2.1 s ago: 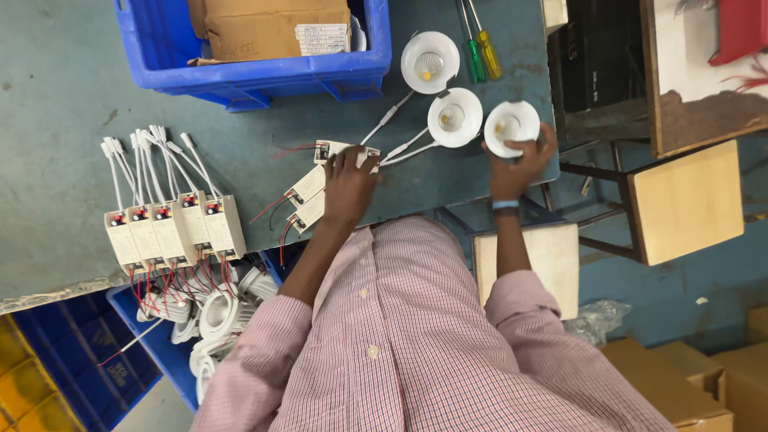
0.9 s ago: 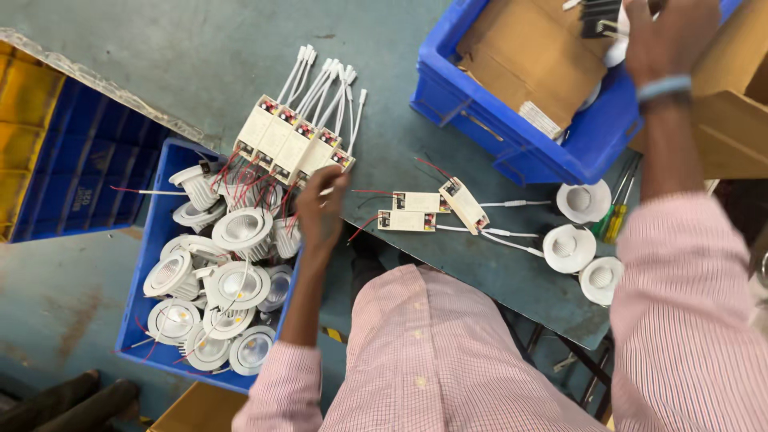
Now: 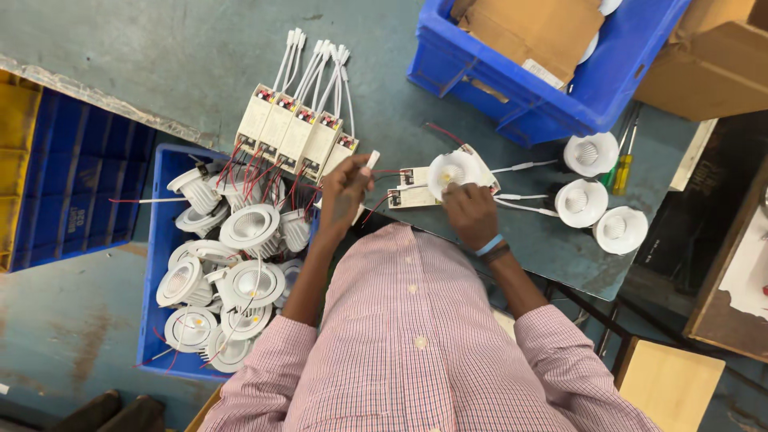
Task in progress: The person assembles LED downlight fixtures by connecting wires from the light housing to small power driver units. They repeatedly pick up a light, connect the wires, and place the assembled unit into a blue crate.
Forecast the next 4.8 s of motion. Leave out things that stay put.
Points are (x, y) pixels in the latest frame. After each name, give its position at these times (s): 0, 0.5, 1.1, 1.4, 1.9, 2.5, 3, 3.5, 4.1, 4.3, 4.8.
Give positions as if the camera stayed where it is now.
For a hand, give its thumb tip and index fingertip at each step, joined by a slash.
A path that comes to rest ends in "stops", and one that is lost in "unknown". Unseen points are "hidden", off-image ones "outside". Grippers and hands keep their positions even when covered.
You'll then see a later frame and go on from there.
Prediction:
white downlight with black heat sink: (452, 175) (471, 162) (477, 163) (477, 163) (477, 163) (477, 163) (477, 163) (477, 163) (481, 176) (524, 181) (519, 165)
cream driver unit with wires: (377, 199) (392, 221) (377, 224) hidden hidden hidden hidden hidden (366, 227) (375, 209) (426, 116)
left hand: (368, 169)/(375, 158) (415, 176)/(412, 173) (382, 187)/(389, 177) (396, 183)/(401, 171) (403, 191)/(405, 177) (405, 182)/(406, 174) (409, 185)/(410, 175) (398, 189)/(404, 179) (379, 201)/(377, 197) (388, 190)/(386, 186) (442, 152)/(471, 129)
right hand: (446, 202)/(447, 196) (467, 179)/(484, 170) (417, 180)/(411, 166) (419, 176)/(419, 161) (415, 180)/(414, 172) (415, 183)/(417, 173) (416, 181)/(416, 171) (416, 183)/(410, 170) (470, 184)/(490, 181) (499, 189)/(516, 198) (508, 174)/(517, 171)

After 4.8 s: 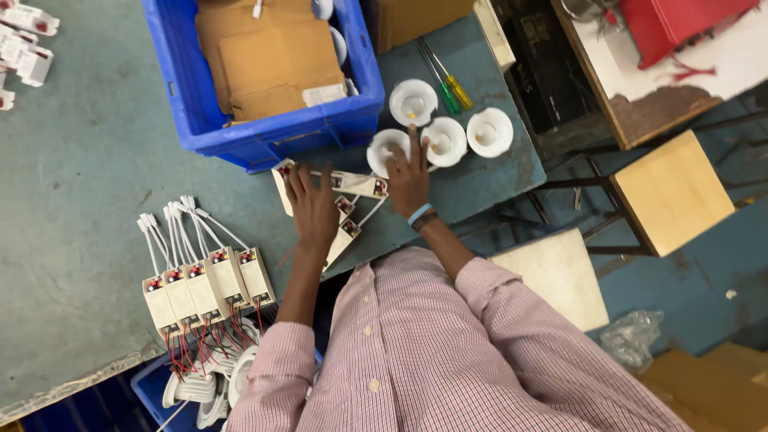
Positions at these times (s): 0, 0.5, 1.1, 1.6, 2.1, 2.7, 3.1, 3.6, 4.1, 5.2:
white downlight with black heat sink: (389, 152) (411, 146) stops
white downlight with black heat sink: hidden hidden hidden outside (314, 61) (351, 177) (394, 195) (420, 204) (423, 198) (423, 198)
cream driver unit with wires: (288, 186) (300, 175) stops
cream driver unit with wires: (228, 278) (228, 278) (228, 278) (228, 278) (240, 268) (264, 286) (280, 298) (301, 313) hidden (300, 280)
left hand: (326, 197)/(327, 165) (361, 227)/(338, 190) (357, 255)/(319, 246) (317, 280)/(284, 281) (247, 282)/(218, 274) (324, 279)/(302, 266) (328, 265)/(306, 248) (291, 268)/(290, 264) (355, 277)/(361, 280) (362, 226)/(362, 214)
right hand: (387, 166)/(389, 159) (395, 155)/(399, 136) (412, 28)/(384, 9) outside unknown

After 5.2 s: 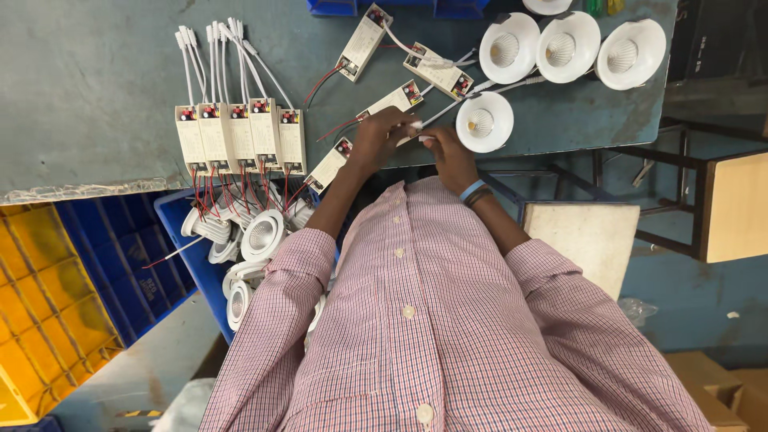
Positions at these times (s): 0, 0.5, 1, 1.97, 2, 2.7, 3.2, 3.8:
white downlight with black heat sink: (484, 121) (484, 121) (484, 121) (479, 118) (479, 119) (563, 96) (587, 93) (587, 93)
cream driver unit with wires: (330, 166) (328, 169) (328, 169) (337, 160) (336, 160) (390, 81) (382, 79) (382, 79)
cream driver unit with wires: (190, 138) (190, 138) (190, 138) (190, 138) (190, 138) (190, 138) (190, 138) (219, 123)
left hand: (411, 129)/(416, 116) (413, 135)/(415, 123) (415, 137)/(417, 127) (358, 173)/(343, 137) (355, 172)/(342, 137) (397, 80)/(409, 59) (313, 146)/(299, 127) (252, 132)/(180, 108)
right hand: (427, 140)/(426, 133) (428, 135)/(427, 131) (432, 135)/(428, 130) (452, 155)/(479, 116) (457, 153)/(480, 119) (549, 126)/(529, 102) (512, 133)/(516, 109) (529, 108)/(529, 68)

